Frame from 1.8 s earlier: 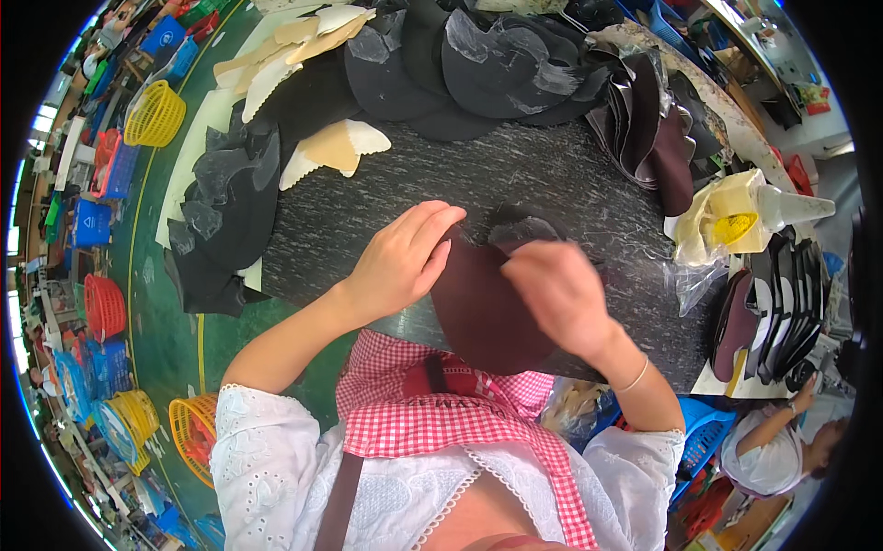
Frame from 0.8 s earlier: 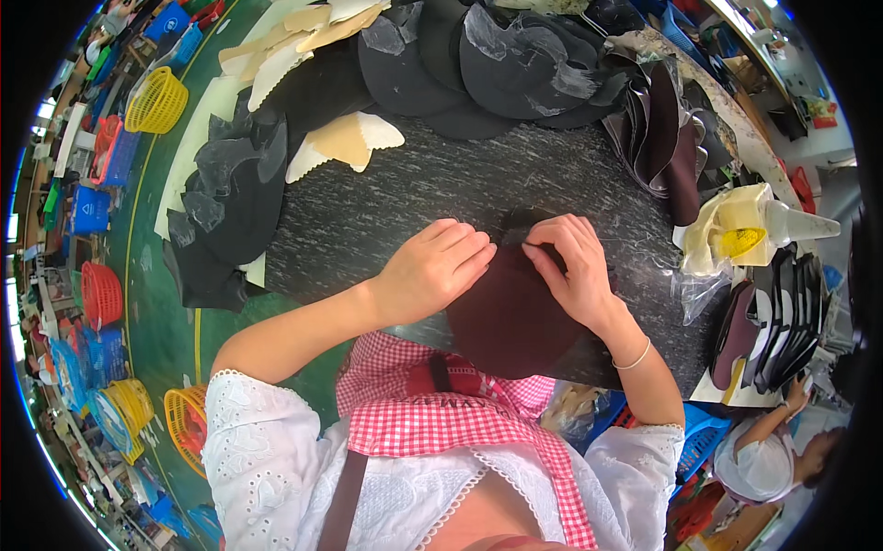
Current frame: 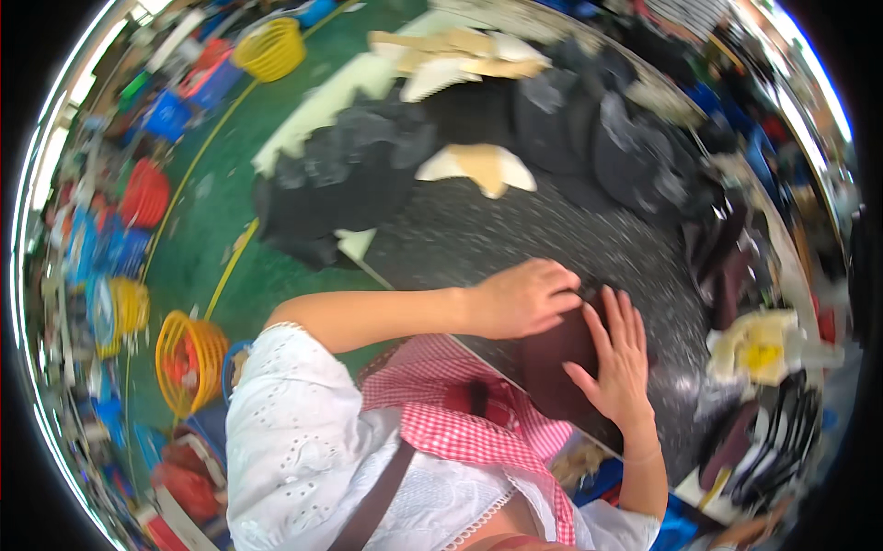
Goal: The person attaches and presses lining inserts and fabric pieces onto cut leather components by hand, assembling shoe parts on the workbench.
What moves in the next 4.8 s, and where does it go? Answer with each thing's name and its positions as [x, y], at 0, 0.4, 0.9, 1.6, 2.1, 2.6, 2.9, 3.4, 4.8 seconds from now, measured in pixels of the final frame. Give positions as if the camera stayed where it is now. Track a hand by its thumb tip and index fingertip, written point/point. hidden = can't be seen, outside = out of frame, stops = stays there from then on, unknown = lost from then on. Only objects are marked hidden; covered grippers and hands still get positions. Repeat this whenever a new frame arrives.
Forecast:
black leather piece: [362, 176] [367, 176] [601, 337] [599, 336] [609, 334] stops
white serrated lining insert: hidden hidden hidden [498, 168] [423, 115] [570, 257] [604, 337] [478, 351] [588, 371]
left hand: [552, 323]/[576, 301] [347, 229]/[351, 195] [555, 365]/[579, 345] [484, 192]/[488, 183] [378, 78]/[388, 75] [529, 278]/[526, 241] [552, 393]/[564, 371] [521, 330]/[548, 337] [569, 386]/[597, 356]
right hand: [568, 364]/[590, 307] [569, 357]/[593, 297] [669, 351]/[684, 324] [553, 293]/[564, 258] [516, 240]/[513, 230] [571, 317]/[571, 321] [563, 378]/[570, 385] [583, 452]/[590, 434] [731, 308]/[737, 295]

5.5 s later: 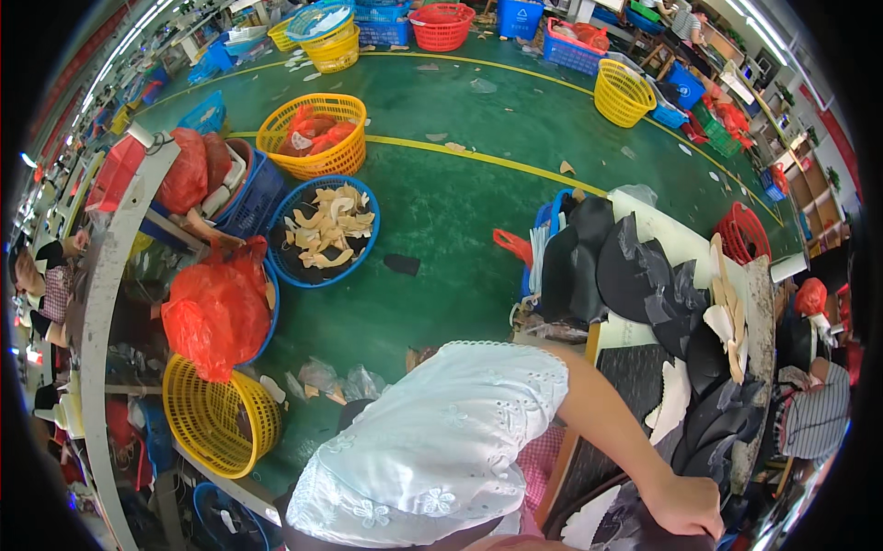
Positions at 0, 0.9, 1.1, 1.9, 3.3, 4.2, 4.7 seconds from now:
maroon fabric piece: hidden [568, 525] [575, 530] [583, 525] [523, 488] [530, 470] [527, 467]
left hand: [683, 545]/[694, 540] [644, 534]/[645, 534] [642, 531]/[658, 525] outside outside [609, 491]/[624, 500] [609, 489]/[627, 501]
right hand: outside outside/[607, 545] [620, 545]/[617, 534] outside [594, 548]/[589, 513] [587, 544]/[606, 545] [597, 547]/[617, 546]

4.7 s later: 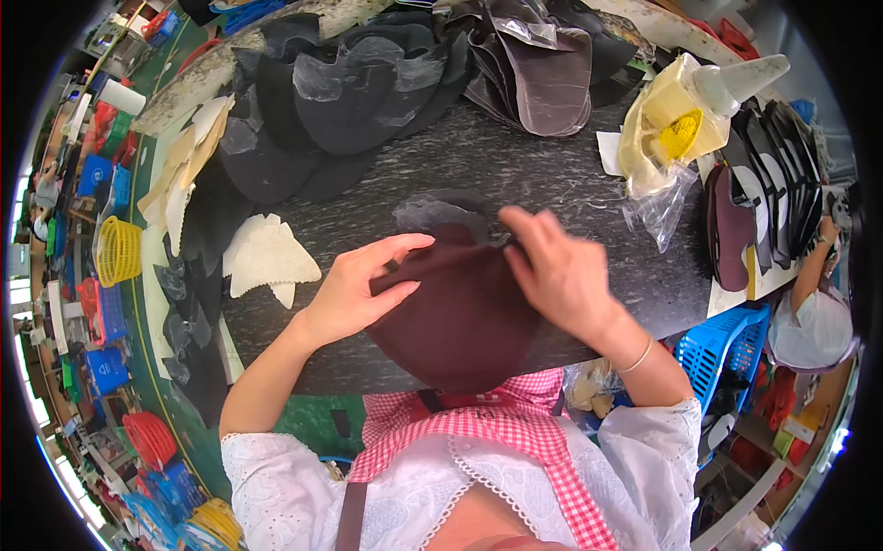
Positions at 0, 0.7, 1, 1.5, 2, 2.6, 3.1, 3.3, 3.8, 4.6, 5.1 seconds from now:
maroon fabric piece: [453, 310] [473, 287] [474, 295] [483, 297] [489, 289] [489, 289] hidden hidden hidden hidden hidden
black leather piece: [362, 105] [362, 105] [362, 105] [362, 105] [394, 75] [449, 269] stops
white serrated lining insert: hidden hidden hidden hidden hidden [255, 242] [237, 337] [253, 292] [342, 245] [500, 303] [497, 288]
tan-backed serrated insert: hidden hidden hidden hidden hidden [222, 219] [187, 322] [190, 301] [214, 268] stops
left hand: [413, 286]/[428, 241] [401, 280]/[395, 227] [388, 275]/[382, 217] [408, 337]/[400, 267] [307, 201]/[297, 169] [210, 252]/[209, 234] [179, 302]/[194, 305] [181, 281]/[195, 281] [362, 302]/[315, 237] [467, 393]/[464, 371] [506, 377]/[492, 360]
right hand: [524, 246]/[519, 212] [481, 226]/[483, 211] [440, 302]/[419, 285] [440, 289]/[430, 262] [466, 155]/[434, 131] [317, 304]/[295, 285] [292, 319]/[291, 314] [334, 276]/[342, 280] [427, 236]/[426, 237] [459, 397]/[494, 391] [501, 363]/[518, 369]

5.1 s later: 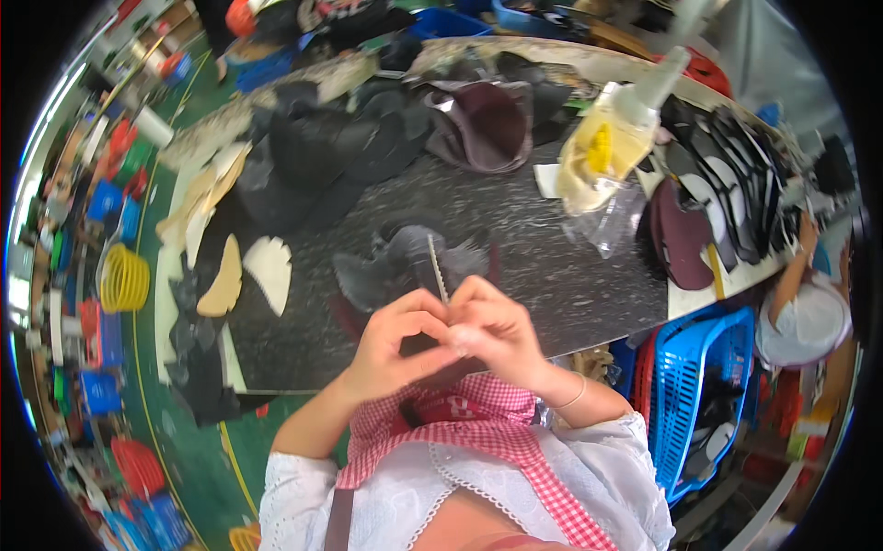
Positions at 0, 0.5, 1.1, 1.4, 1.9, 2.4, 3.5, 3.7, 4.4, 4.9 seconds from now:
white serrated lining insert: [440, 282] [435, 295] [496, 287] [529, 282] [513, 273] [527, 270] [538, 322] [518, 328] [513, 306] [482, 278]
tan backing paper: hidden hidden hidden hidden hidden hidden hidden hidden [523, 320] [510, 297]
left hand: [456, 360]/[443, 345] [457, 366]/[445, 349] [470, 356]/[474, 343] [476, 356]/[487, 335] [470, 323]/[482, 311] [483, 335]/[491, 323] [516, 352]/[528, 318] [501, 327]/[513, 308] [485, 301]/[499, 295] [466, 282]/[470, 277]
right hand: [445, 340]/[463, 350] [445, 340]/[474, 357] [458, 348]/[491, 351] [475, 345]/[503, 342] [485, 349]/[498, 337] [483, 356]/[505, 336] [516, 331]/[535, 342] [516, 333]/[531, 339] [531, 331]/[537, 332] [523, 297]/[530, 301]

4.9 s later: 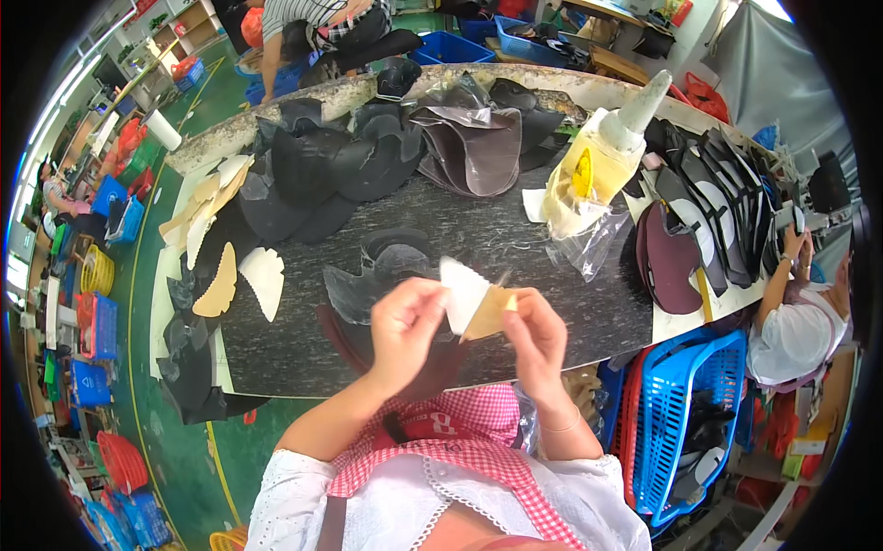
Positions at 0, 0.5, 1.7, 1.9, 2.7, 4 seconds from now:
white serrated lining insert: [464, 295] [440, 291] [453, 311] [454, 308] [431, 336] [408, 354]
tan backing paper: [490, 314] [518, 401] hidden hidden hidden hidden
left hand: [447, 298]/[452, 293] [403, 296]/[409, 280] [408, 344]/[405, 328] [416, 349]/[415, 332] [351, 344]/[336, 290] [402, 394]/[401, 345]
right hand: [503, 314]/[510, 319] [493, 394]/[503, 385] [456, 352]/[451, 342] [459, 347]/[452, 340] [454, 330]/[441, 300] [495, 175]/[509, 158]

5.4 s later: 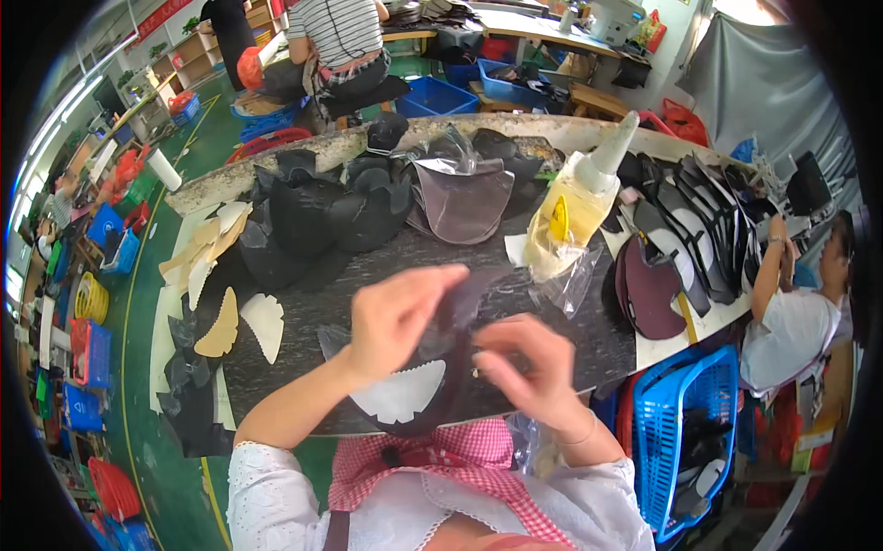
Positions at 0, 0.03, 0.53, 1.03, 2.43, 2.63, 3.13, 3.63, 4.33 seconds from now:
maroon fabric piece: [462, 306] [468, 319] [484, 354] [468, 366] [484, 302] [481, 328] [361, 321] [365, 354] [356, 370]
left hand: [438, 291]/[454, 266] [443, 308]/[464, 282] [468, 338]/[477, 325] [439, 312]/[446, 272] [494, 305]/[487, 297] [450, 304]/[459, 303] [345, 295]/[360, 292] [336, 322]/[343, 334] [334, 318]/[356, 328]
right hand: [480, 359]/[487, 338] [479, 352]/[488, 336] [476, 346]/[476, 340] [479, 340]/[463, 348] [502, 315]/[497, 298] [537, 299]/[522, 304] [537, 436]/[532, 423] [412, 360]/[394, 329] [436, 343]/[431, 332]

